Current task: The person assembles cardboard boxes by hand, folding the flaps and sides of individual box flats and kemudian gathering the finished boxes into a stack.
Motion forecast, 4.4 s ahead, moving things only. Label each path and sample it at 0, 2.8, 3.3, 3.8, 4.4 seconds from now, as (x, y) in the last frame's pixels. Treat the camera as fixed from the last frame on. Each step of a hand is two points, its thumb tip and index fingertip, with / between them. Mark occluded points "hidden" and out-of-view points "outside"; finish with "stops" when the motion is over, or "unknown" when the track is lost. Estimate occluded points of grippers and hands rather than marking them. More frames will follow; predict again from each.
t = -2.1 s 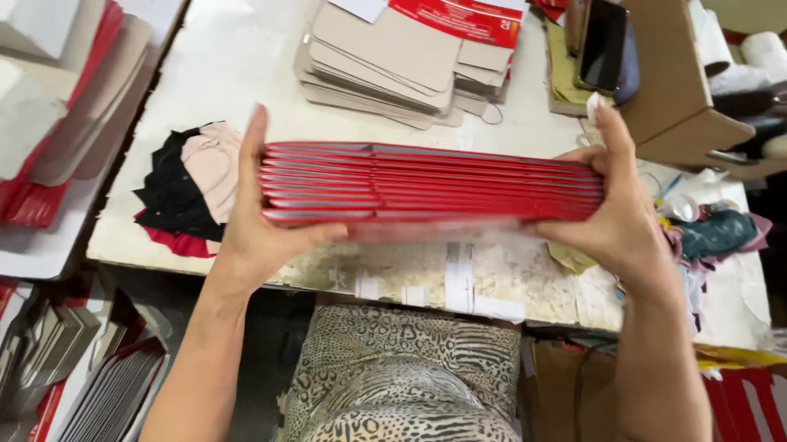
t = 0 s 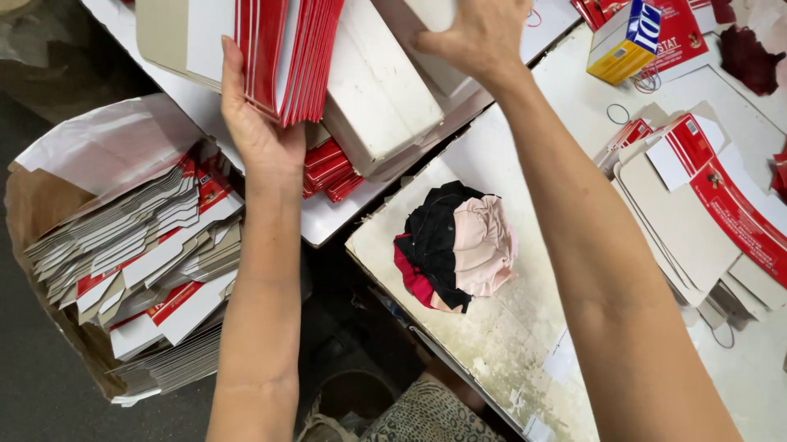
stack of folded red cartons: (252, 55) (320, 65) (331, 68) (318, 94) (378, 135)
white rectangular block: hidden (542, 65) hidden hidden (419, 84)
red and white carton flat: (701, 206) (701, 206) (701, 206) (701, 206) (736, 237)
left hand: (223, 45)/(258, 30) (260, 58)/(246, 25) (254, 59)/(242, 40) (280, 70)/(227, 13) (502, 293)/(519, 265)

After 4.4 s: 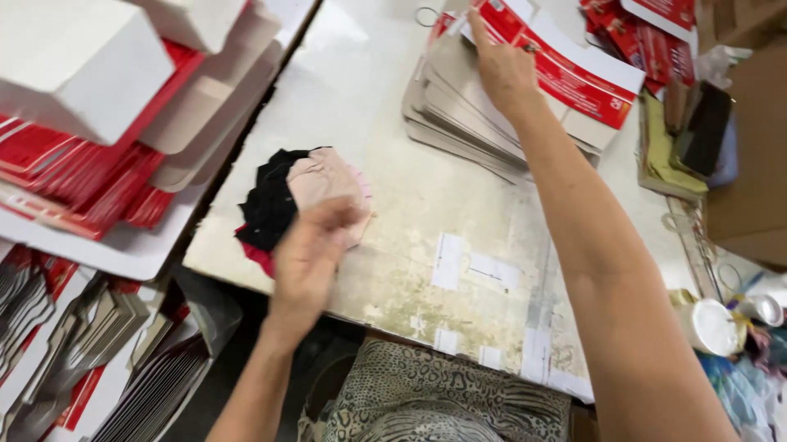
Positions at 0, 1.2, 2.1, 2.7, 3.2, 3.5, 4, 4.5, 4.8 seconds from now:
red and white carton flat: (541, 80) (542, 351) (501, 331) (510, 327) (503, 324) (504, 325) (492, 327) (486, 321) (490, 320)
left hand: (329, 235)/(335, 201) (445, 243)/(449, 238) (423, 289)/(409, 222) (442, 305)/(424, 250) (440, 307)/(424, 249) (440, 307)/(424, 250) (439, 304)/(417, 267) (435, 306)/(413, 274) (435, 305)/(408, 277)
right hand: (490, 65)/(482, 6) (685, 373)/(673, 301) (571, 316)/(635, 286) (708, 327)/(685, 304) (602, 294)/(594, 283) (595, 301)/(588, 287) (479, 254)/(469, 238) (555, 267)/(557, 241) (587, 308)/(610, 271)

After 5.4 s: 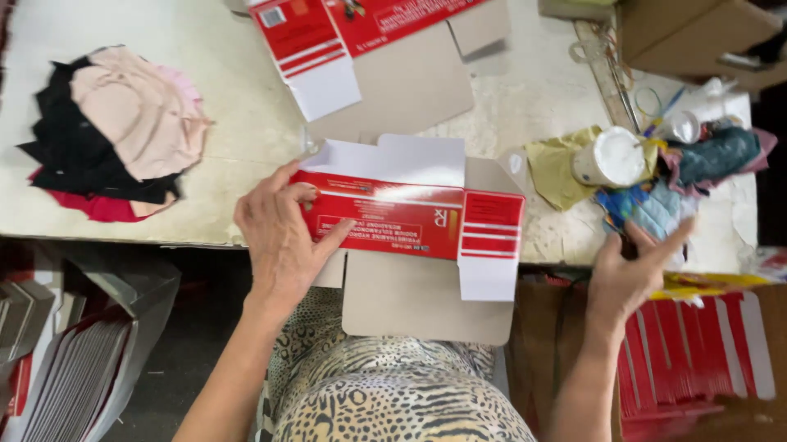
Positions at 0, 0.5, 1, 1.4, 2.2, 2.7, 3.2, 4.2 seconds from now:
red and white carton flat: (406, 228) (393, 230) (391, 249) (386, 258) (424, 278) (438, 276) (386, 248) (383, 227)
red and white carton flat: (375, 47) (375, 47) (375, 47) (375, 47) (375, 47) (375, 47) (375, 47) outside
left hand: (350, 224)/(304, 190) (366, 166)/(392, 104) (391, 168)/(401, 138) (396, 229)/(394, 197) (446, 280)/(436, 270) (453, 260)/(438, 249) (366, 201)/(351, 205) (363, 194)/(371, 153)
right hand: (615, 236)/(692, 228) (486, 191)/(573, 156) (430, 276)/(462, 149) (446, 275)/(452, 157) (440, 212)/(408, 114) (465, 210)/(450, 111) (470, 181)/(497, 135) outside

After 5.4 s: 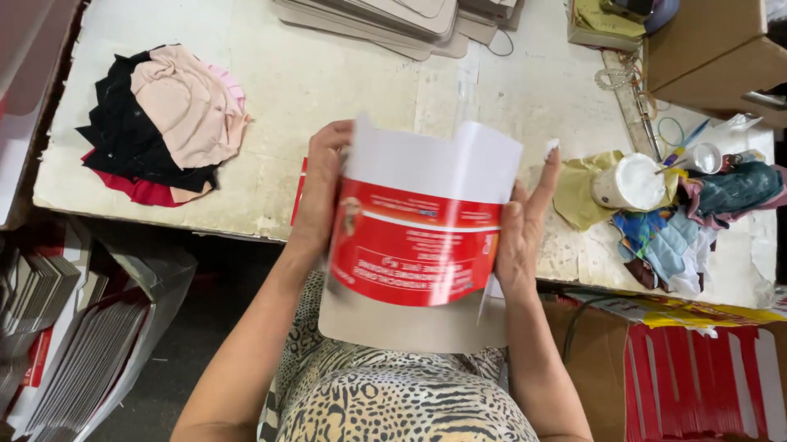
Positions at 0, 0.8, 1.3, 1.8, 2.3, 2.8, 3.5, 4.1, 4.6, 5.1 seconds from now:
red and white carton flat: (416, 239) (414, 226) (423, 228) (426, 222) (418, 225) (400, 231) (423, 226) (441, 233) (450, 236) (425, 228)
left hand: (323, 146)/(343, 136) (355, 182)/(331, 125) (388, 230)/(334, 154) (389, 228)/(339, 158) (389, 224)/(334, 160) (389, 224)/(336, 192) (441, 159)/(446, 142) (460, 246)/(438, 242) (459, 222)/(434, 215) (386, 179)/(381, 176)
right hand: (515, 202)/(556, 152) (469, 207)/(539, 157) (518, 189)/(561, 147) (545, 178)/(540, 161) (529, 161)/(530, 136) (397, 167)/(363, 153) (484, 233)/(549, 152) (444, 188)/(406, 98) (540, 163)/(561, 120) (481, 169)/(505, 125)

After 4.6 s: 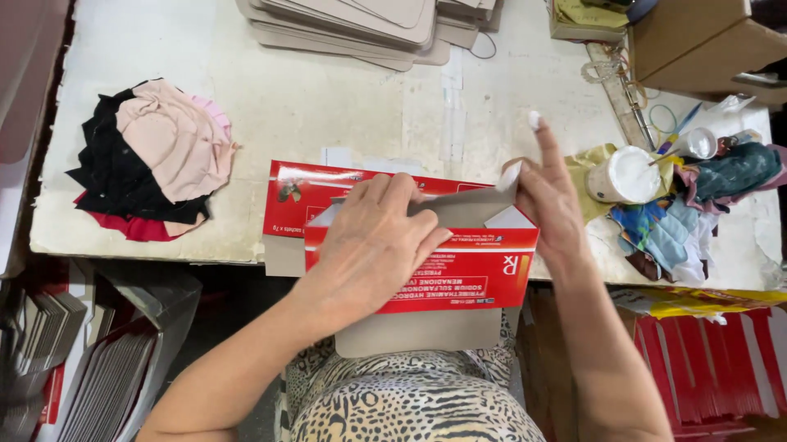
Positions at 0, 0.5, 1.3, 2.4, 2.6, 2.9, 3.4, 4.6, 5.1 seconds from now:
red and white carton flat: (421, 258) (403, 246) (352, 249) (252, 253) stops
red and white carton flat: (369, 12) (369, 12) outside (430, 207) (513, 202) (466, 251) (390, 237) (409, 241) (398, 245)
left hand: (441, 233)/(417, 227) (368, 192)/(365, 188) (399, 208)/(394, 169) (350, 174)/(342, 131) (326, 161)/(311, 112) (334, 173)/(340, 136) (275, 174)/(293, 165) (364, 241)/(309, 177) (358, 238)/(310, 213)
right hand: (525, 163)/(545, 116) (467, 173)/(486, 127) (366, 34)/outside (565, 192)/(666, 149) (659, 185)/(782, 153) (609, 166)/(674, 108) (465, 198)/(543, 130) (534, 178)/(524, 166) (491, 172)/(472, 149)

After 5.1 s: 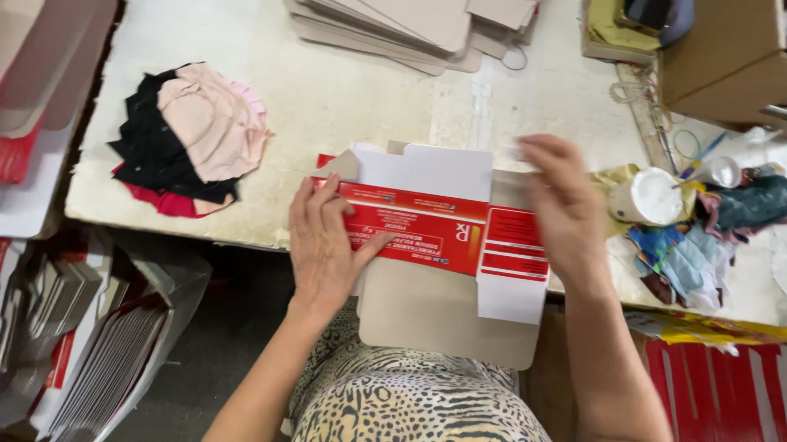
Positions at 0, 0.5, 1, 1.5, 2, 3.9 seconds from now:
red and white carton flat: (430, 246) (444, 248) (433, 228) (439, 256) (461, 259) (434, 238)
left hand: (388, 237)/(345, 208) (390, 237)/(344, 207) (442, 154)/(455, 120) (449, 261)/(429, 249) (475, 264)/(448, 264) (431, 212)/(418, 152)
right hand: (527, 184)/(512, 161) (429, 205)/(385, 184) (526, 209)/(622, 185) (484, 240)/(486, 149) (457, 205)/(409, 114) (423, 66)/(440, 20)

